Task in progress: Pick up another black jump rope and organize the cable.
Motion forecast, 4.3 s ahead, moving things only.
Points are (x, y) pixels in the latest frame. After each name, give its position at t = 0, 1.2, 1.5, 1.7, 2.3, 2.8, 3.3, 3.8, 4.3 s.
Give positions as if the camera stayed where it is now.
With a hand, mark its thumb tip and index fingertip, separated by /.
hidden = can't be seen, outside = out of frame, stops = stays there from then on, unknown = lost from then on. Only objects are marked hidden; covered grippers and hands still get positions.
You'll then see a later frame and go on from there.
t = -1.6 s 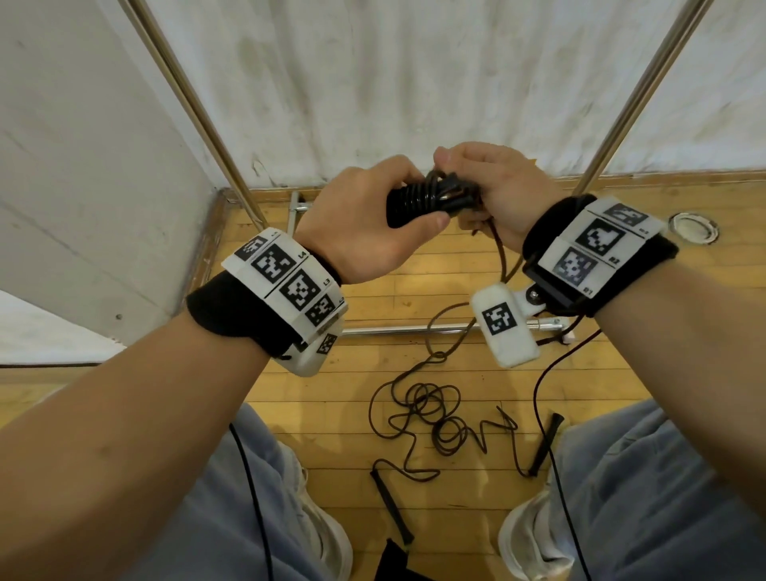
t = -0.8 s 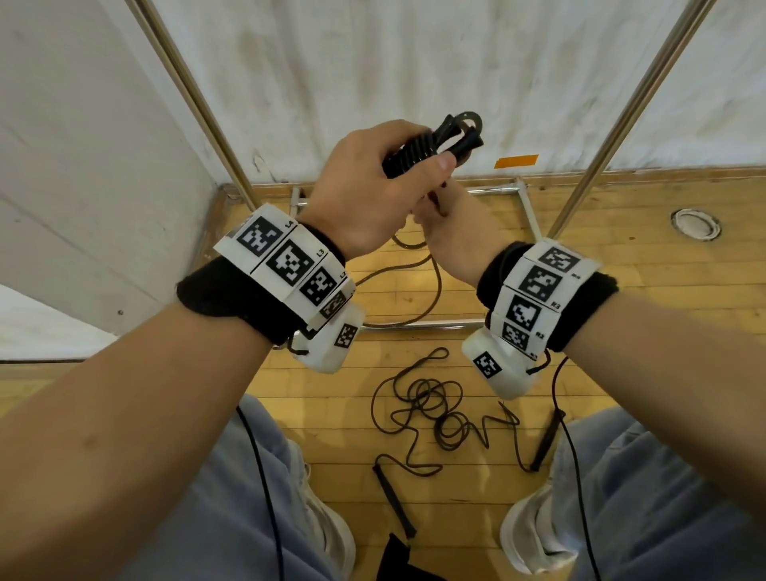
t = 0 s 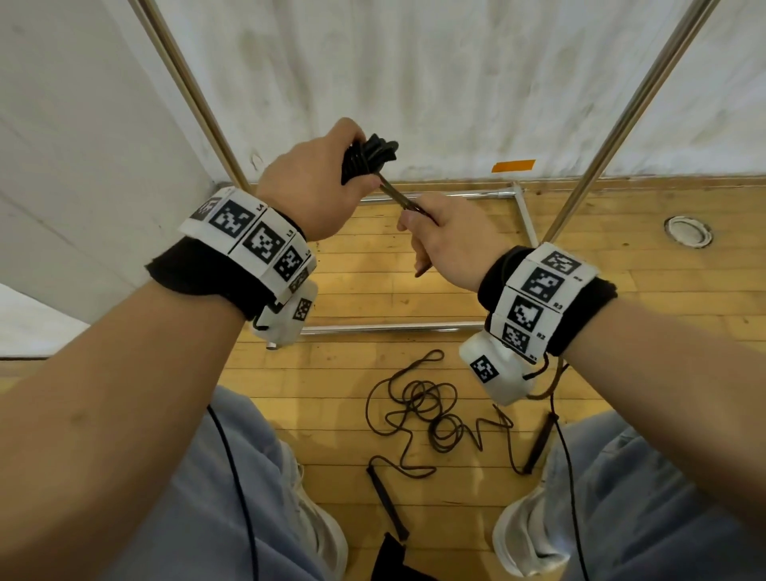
black jump rope with ribbed handles: (364, 159) (427, 204) (414, 168) (405, 163) (389, 168) (378, 208) (418, 220) (427, 188) (397, 163)
left hand: (377, 170)/(359, 140) (452, 214)/(434, 210) (443, 176)/(417, 171) (436, 174)/(399, 164) (411, 173)/(375, 174) (387, 216)/(382, 207) (450, 230)/(431, 221) (461, 216)/(410, 188) (432, 171)/(383, 189)
right hand: (404, 208)/(400, 230) (436, 152)/(436, 184) (435, 175)/(417, 182) (425, 185)/(416, 200) (406, 195)/(403, 220) (399, 213)/(411, 232) (411, 186)/(416, 209) (433, 180)/(425, 190) (410, 188)/(395, 207)

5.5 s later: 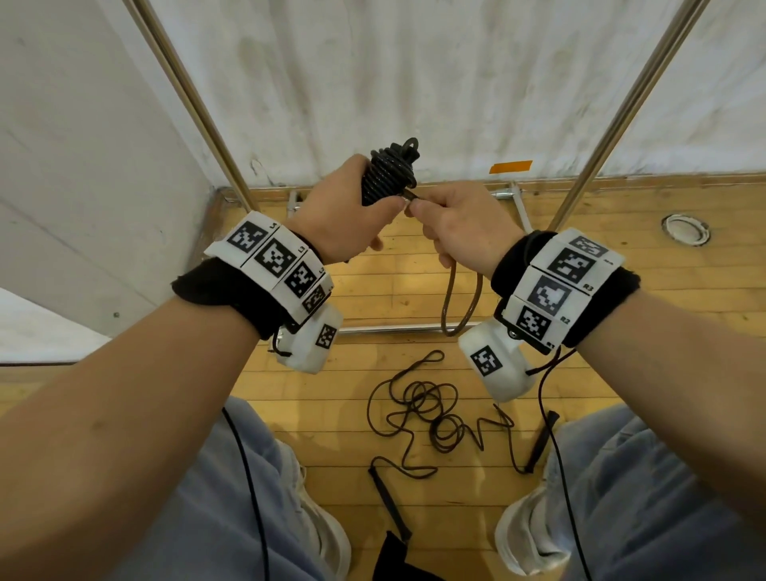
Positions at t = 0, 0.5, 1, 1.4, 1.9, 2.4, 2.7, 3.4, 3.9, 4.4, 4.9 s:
left hand: (404, 193)/(386, 179) (397, 179)/(398, 160) (418, 194)/(404, 164) (424, 193)/(394, 155) (416, 195)/(409, 171) (408, 180)/(389, 159) (416, 183)/(405, 158) (410, 198)/(407, 159) (404, 170)/(400, 143) (416, 181)/(392, 155) (405, 166)/(382, 152)
right hand: (410, 201)/(401, 223) (427, 181)/(426, 213) (425, 174)/(407, 182) (424, 180)/(430, 212) (422, 171)/(416, 203) (420, 175)/(421, 208) (431, 176)/(415, 202) (417, 169)/(401, 191) (426, 176)/(413, 208) (428, 181)/(409, 193) (425, 187)/(400, 182)

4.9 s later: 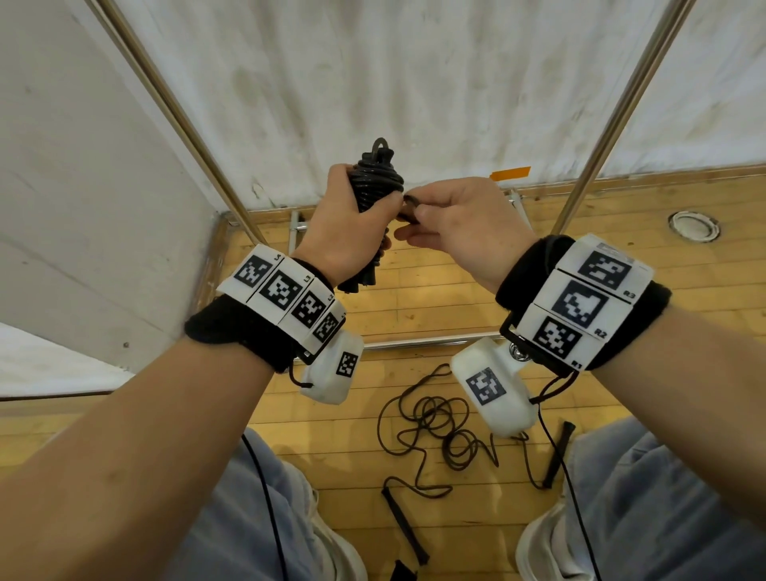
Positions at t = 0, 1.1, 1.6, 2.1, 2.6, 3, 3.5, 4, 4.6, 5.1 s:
black jump rope with ribbed handles: (373, 192) (384, 196) (385, 206) (391, 210) (387, 206) stops
left hand: (395, 189)/(371, 176) (419, 202)/(402, 192) (414, 224)/(384, 195) (412, 231)/(382, 195) (413, 232)/(388, 192) (416, 229)/(398, 204) (408, 203)/(409, 203) (385, 165)/(413, 196) (378, 192)/(407, 202) (379, 190)/(400, 192)
right hand: (416, 208)/(391, 205) (413, 192)/(404, 195) (406, 207)/(401, 192) (410, 210)/(410, 209) (414, 199)/(411, 201) (413, 211)/(412, 210) (404, 227)/(408, 207) (405, 211)/(403, 192) (404, 220)/(398, 203) (409, 216)/(399, 205)

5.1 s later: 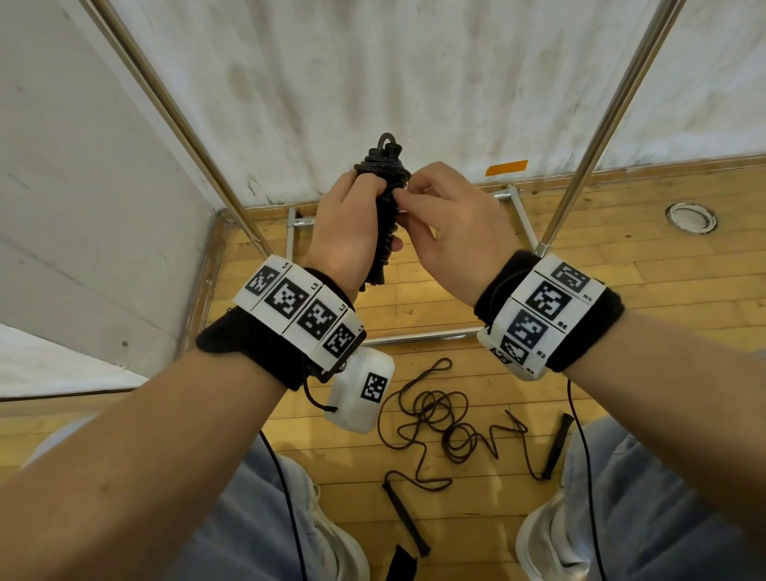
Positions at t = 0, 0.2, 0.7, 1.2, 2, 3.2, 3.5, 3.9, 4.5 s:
black jump rope with ribbed handles: (384, 198) (383, 197) (385, 184) (383, 190) (391, 205) (400, 200) (399, 194) (393, 172) (384, 168)
left hand: (377, 185)/(397, 186) (383, 180)/(395, 187) (406, 195)/(402, 175) (392, 196)/(400, 183) (411, 211)/(407, 197) (395, 177)/(400, 194) (400, 183)/(404, 185) (391, 177)/(393, 167) (407, 168)/(394, 165)
right hand: (407, 210)/(396, 199) (406, 206)/(394, 197) (417, 191)/(407, 187) (410, 190)/(402, 175) (410, 212)/(414, 209) (412, 206)/(415, 200) (424, 195)/(420, 186) (409, 183)/(408, 198) (420, 168)/(398, 181)

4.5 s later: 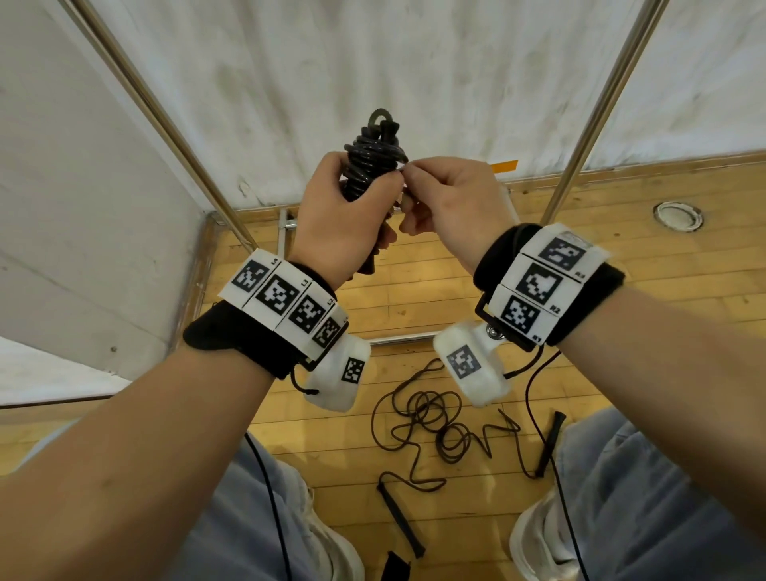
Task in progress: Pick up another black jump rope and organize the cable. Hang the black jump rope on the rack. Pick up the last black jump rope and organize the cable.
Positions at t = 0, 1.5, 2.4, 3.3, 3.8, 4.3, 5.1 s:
black jump rope with ribbed handles: (371, 170) (401, 221) hidden hidden hidden hidden hidden
left hand: (393, 170)/(380, 167) (402, 180)/(405, 150) unknown
right hand: (407, 170)/(385, 182) (432, 124)/(413, 129) unknown

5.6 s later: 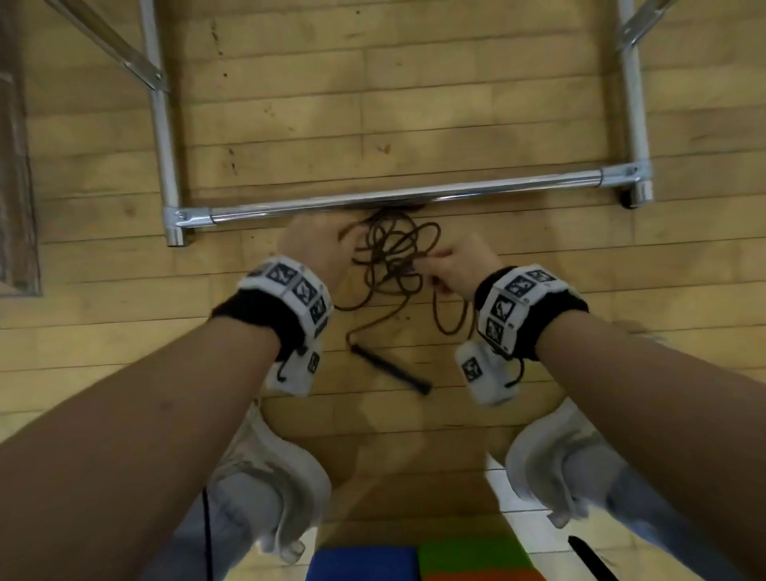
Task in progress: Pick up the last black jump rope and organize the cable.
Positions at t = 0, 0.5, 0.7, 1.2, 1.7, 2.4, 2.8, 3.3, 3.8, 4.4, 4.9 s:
black jump rope with slim handles: (395, 266) (388, 271) (385, 274) (394, 271) (379, 239) (359, 181) outside hidden hidden (366, 159) (363, 157)
left hand: (367, 222)/(364, 223) (352, 286)/(357, 292) (358, 330)/(361, 288) (400, 314)/(387, 293) (375, 256)/(378, 253) (338, 120)/(343, 143) outside unknown
right hand: (412, 260)/(420, 280) (440, 274)/(437, 268) (418, 315)/(416, 289) (427, 291)/(428, 300) (403, 224)/(395, 222) (399, 119)/(410, 96) (247, 17)/(313, 83) unknown

